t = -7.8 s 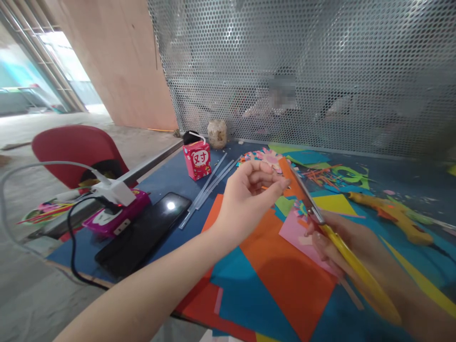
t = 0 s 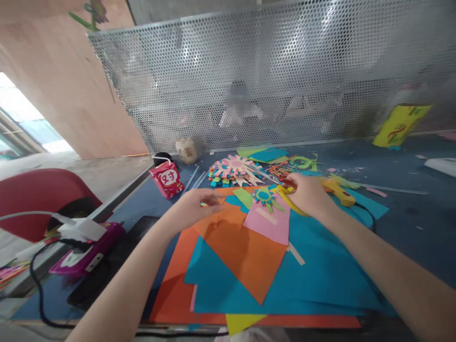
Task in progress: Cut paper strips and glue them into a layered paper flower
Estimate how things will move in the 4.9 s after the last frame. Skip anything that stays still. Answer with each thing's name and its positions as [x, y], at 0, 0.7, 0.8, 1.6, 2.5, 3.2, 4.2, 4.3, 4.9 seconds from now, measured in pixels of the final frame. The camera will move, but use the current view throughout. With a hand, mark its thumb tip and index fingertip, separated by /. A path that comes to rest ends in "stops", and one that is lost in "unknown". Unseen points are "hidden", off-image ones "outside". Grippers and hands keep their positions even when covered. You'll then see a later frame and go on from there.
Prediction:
scissors with yellow and red handles: [282, 187] [281, 190] [280, 190] [275, 200] [274, 201] [274, 201] [271, 199] [271, 199] [267, 207]
orange paper sheet: [246, 252] [246, 252] [246, 252] [252, 269] [254, 258] stops
small orange paper strip: [212, 201] [207, 206] [207, 206] hidden [206, 208] [204, 207] [204, 179] [213, 181] [223, 195]
left hand: [225, 207]/[226, 200] [215, 208]/[210, 191] [214, 210]/[208, 192] [226, 246]/[205, 204] [210, 204]/[195, 191] [216, 208]/[204, 195] [206, 187]/[217, 183] [213, 188]/[220, 190] [229, 196]/[230, 204]
right hand: [282, 191]/[283, 186] [280, 194]/[281, 188] [280, 194]/[280, 188] [274, 203]/[275, 199] [272, 203]/[273, 199] [273, 203]/[274, 198] [273, 200]/[269, 196] [270, 204]/[268, 197] [260, 215]/[272, 213]

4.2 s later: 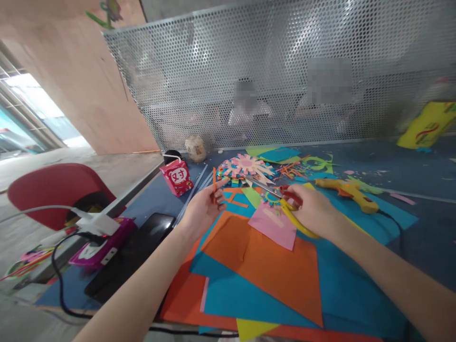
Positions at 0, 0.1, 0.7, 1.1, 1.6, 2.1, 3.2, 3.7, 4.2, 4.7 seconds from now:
scissors with yellow and red handles: [284, 201] [284, 201] [280, 209] [280, 209] [280, 210] [280, 211] [282, 205] stops
small orange paper strip: [214, 179] [224, 181] [235, 196] [227, 181] [243, 189] [245, 191] [232, 211] [235, 204] stops
left hand: [217, 186]/[228, 183] [224, 188]/[231, 190] [241, 197]/[242, 205] [228, 189]/[233, 194] [241, 198]/[245, 204] [243, 199]/[248, 207] [226, 213]/[233, 214] [233, 206]/[240, 187] [239, 207]/[235, 175] [238, 202]/[236, 174]
right hand: [286, 202]/[282, 198] [283, 207]/[281, 199] [272, 217]/[285, 216] [273, 218]/[286, 217] [271, 220]/[285, 219] [270, 221]/[284, 220] [276, 213]/[291, 215] stops

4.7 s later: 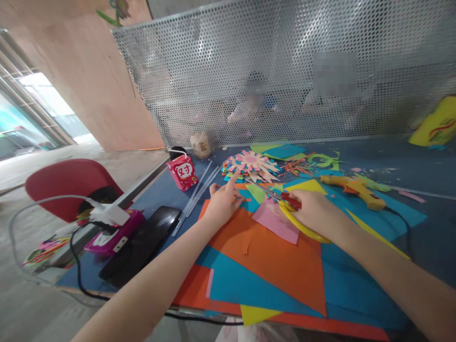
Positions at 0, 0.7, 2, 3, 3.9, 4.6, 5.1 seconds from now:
scissors with yellow and red handles: [285, 201] [291, 197] [299, 203] [302, 192] [307, 199] [309, 207] [309, 207]
yellow hot glue gun: [356, 189] [356, 189] [356, 189] [356, 189] [356, 189] [348, 171] [343, 159]
left hand: [242, 197]/[240, 170] [243, 210]/[240, 183] [304, 153]/[305, 148] [269, 204]/[271, 186] [243, 190]/[248, 178] [263, 235]/[248, 219] [237, 229]/[250, 220]
right hand: [279, 207]/[291, 209] [287, 199]/[296, 203] [300, 203]/[310, 196] [296, 193]/[305, 187] [316, 184]/[323, 183] unknown

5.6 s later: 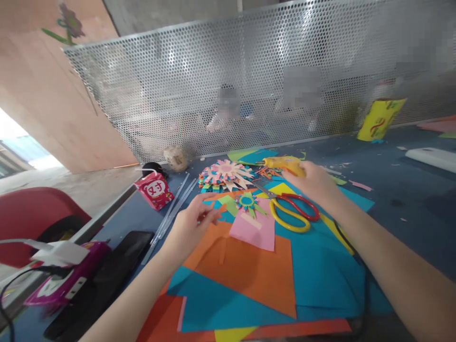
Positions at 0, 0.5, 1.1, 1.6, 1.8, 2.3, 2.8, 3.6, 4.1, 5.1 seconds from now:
yellow hot glue gun: [286, 165] [272, 164] [257, 188] [254, 188] [252, 188] [253, 188] [253, 188] [257, 184] [253, 186] [298, 183]
small orange paper strip: [215, 213] [225, 204] [219, 205] [219, 205] [219, 206] [217, 205] [217, 205] [219, 208] [215, 202] [214, 198]
left hand: [217, 209]/[217, 196] [226, 203]/[226, 202] [217, 196]/[216, 201] [216, 197]/[215, 202] [216, 197]/[216, 202] [215, 196]/[214, 201] [213, 195]/[213, 200] [217, 199]/[216, 205] [215, 195]/[216, 202] [217, 193]/[217, 197]
right hand: [283, 173]/[291, 173] [273, 182]/[281, 176] [266, 204]/[278, 195] [263, 203]/[277, 195] [264, 202]/[276, 196] [265, 200]/[279, 196] [264, 199]/[280, 196] [261, 201]/[276, 190] [259, 205]/[276, 193] [287, 178]/[300, 176]

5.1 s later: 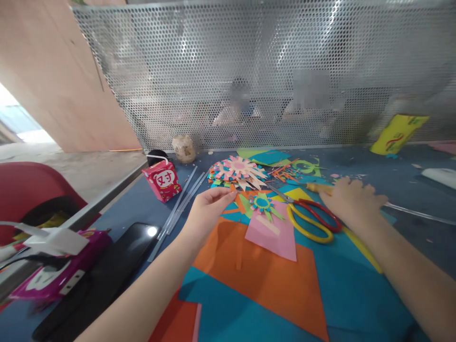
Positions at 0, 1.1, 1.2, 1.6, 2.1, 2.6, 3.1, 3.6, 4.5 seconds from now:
yellow hot glue gun: [325, 190] [333, 198] stops
small blue, green and pink paper flower: [261, 202] [251, 205] [249, 203] [254, 202] [267, 195] [253, 202] [242, 222] [241, 212] [259, 221]
small orange paper strip: [237, 196] [235, 196] [235, 197] [235, 198] [230, 194] [233, 191] [236, 192] [244, 197] [263, 237]
left hand: [242, 191]/[239, 195] [235, 190]/[236, 195] [235, 190]/[235, 195] [233, 189]/[234, 193] [230, 186]/[230, 189] [229, 186]/[226, 190] [232, 185]/[228, 190] [239, 191]/[236, 195] [253, 224]/[264, 232]
right hand: [309, 183]/[321, 183] [261, 209]/[257, 187] [262, 204]/[259, 184] [265, 205]/[264, 201] [276, 191]/[279, 192] [270, 206]/[271, 202] [263, 237]/[262, 215] [265, 226]/[267, 215] [276, 250]/[278, 235]

